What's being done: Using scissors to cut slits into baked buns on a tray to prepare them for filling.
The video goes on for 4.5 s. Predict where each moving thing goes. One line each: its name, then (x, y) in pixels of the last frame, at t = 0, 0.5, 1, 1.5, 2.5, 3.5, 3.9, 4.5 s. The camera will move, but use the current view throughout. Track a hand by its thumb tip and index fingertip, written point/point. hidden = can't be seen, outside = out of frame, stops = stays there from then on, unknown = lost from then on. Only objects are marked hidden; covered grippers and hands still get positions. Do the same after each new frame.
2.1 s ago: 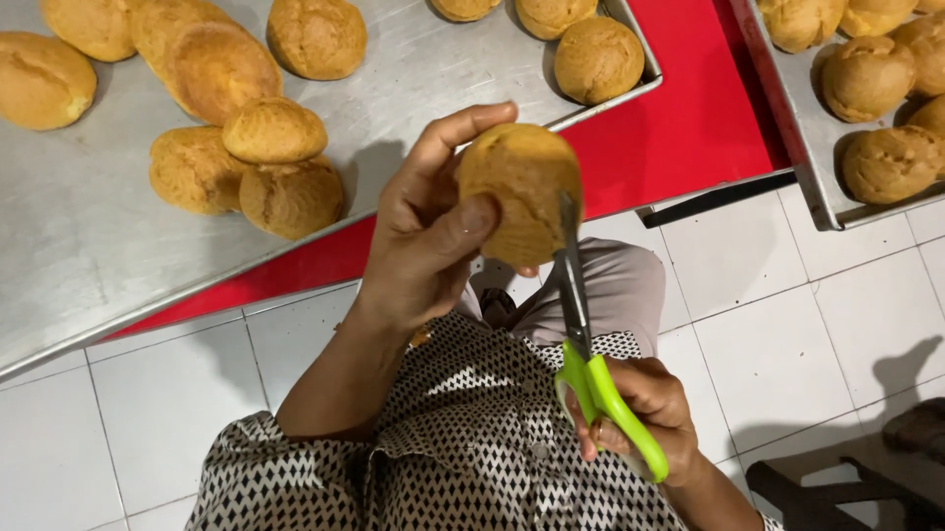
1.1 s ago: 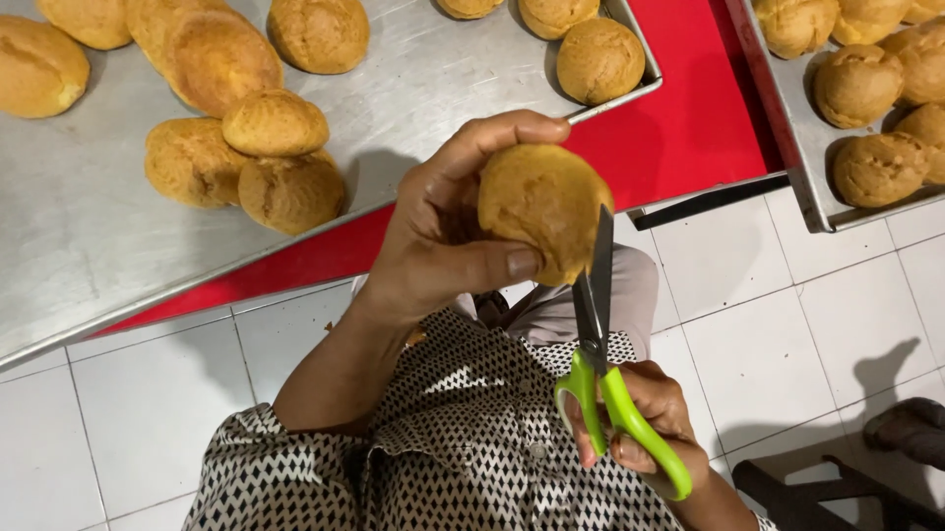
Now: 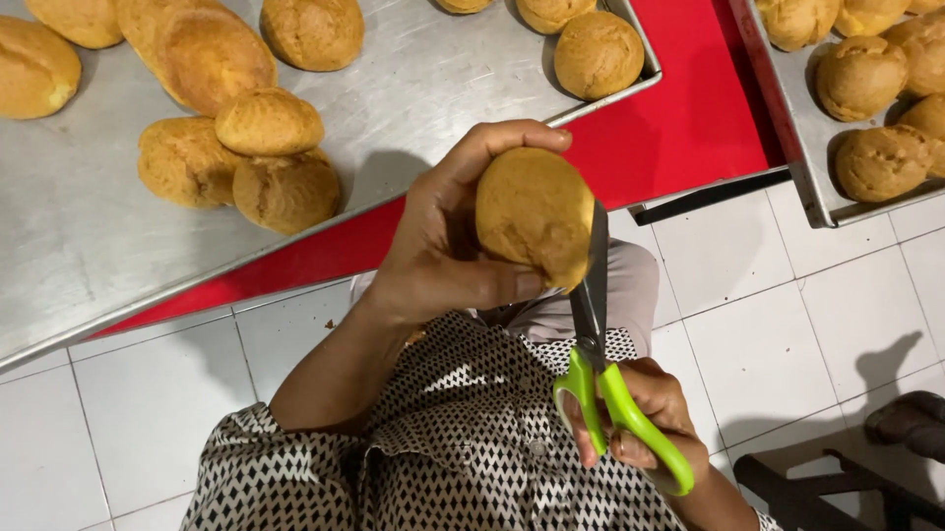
round golden bun: (536, 215) (545, 195) (538, 212) (545, 197) (525, 204) (513, 186) (512, 191) (545, 202)
green-handled scissors: (595, 361) (586, 344) (597, 351) (589, 340) (595, 340) (592, 340) (594, 340) (618, 311)
left hand: (538, 284)/(554, 146) (544, 248)/(503, 118) (547, 278)/(534, 135) (547, 258)/(517, 127) (527, 257)/(518, 139) (507, 242)/(481, 122) (512, 258)/(496, 119) (519, 263)/(514, 132)
right hand: (615, 447)/(592, 431) (597, 423)/(577, 413) (621, 441)/(590, 422) (600, 424)/(580, 414) (630, 435)/(608, 424) (624, 436)/(590, 414) (621, 427)/(598, 422) (670, 393)/(625, 408)

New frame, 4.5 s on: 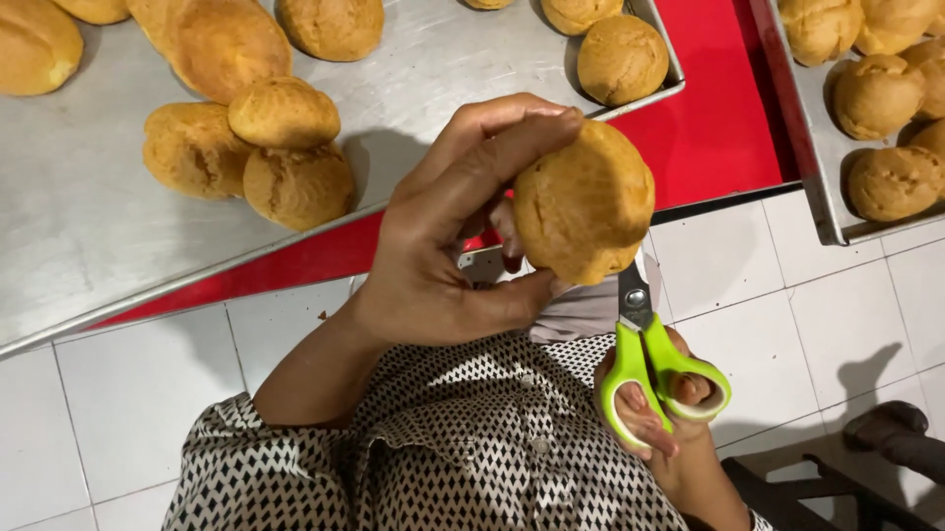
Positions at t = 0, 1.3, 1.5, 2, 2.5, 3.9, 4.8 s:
round golden bun: (585, 202) (593, 196) (587, 212) (570, 238) (581, 236) (545, 186) (520, 183)
green-handled scissors: (638, 313) (651, 335) (654, 334) (635, 333) (632, 346) (600, 341) (604, 338)
left hand: (551, 264)/(560, 128) (511, 274)/(518, 144) (537, 279)/(531, 170) (520, 287)/(538, 195) (522, 264)/(526, 207) (533, 191)/(520, 146) (498, 171)/(482, 150)
right hand: (691, 398)/(640, 410) (686, 422)/(627, 415) (699, 414)/(622, 413) (682, 420)/(615, 411) (643, 442)/(627, 413) (637, 434)/(604, 418) (641, 436)/(628, 432)

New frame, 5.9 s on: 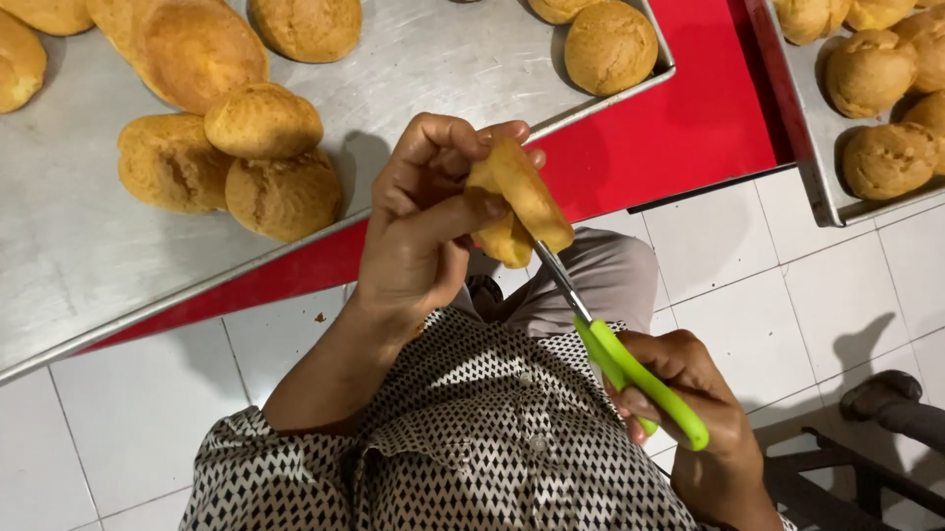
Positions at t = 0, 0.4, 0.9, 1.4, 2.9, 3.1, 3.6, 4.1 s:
round golden bun: (517, 201) (534, 197) (521, 196) (532, 185) (544, 203) (545, 205) (483, 112) (521, 67)
green-handled scissors: (589, 323) (604, 325) (601, 339) (621, 318) (612, 307) (603, 302) (634, 320) (665, 296)
left hand: (502, 198)/(478, 154) (511, 194)/(497, 165) (511, 195)/(483, 179) (515, 201)/(490, 163) (534, 230)/(519, 180) (538, 236)/(522, 184) (495, 121)/(456, 65) (512, 104)/(498, 29)
right hand: (621, 397)/(613, 404) (642, 424)/(630, 415) (657, 441)/(641, 422) (667, 419)/(668, 414) (627, 391)/(652, 395) (613, 375)/(637, 384) (660, 399)/(668, 400) (687, 376)/(676, 372)

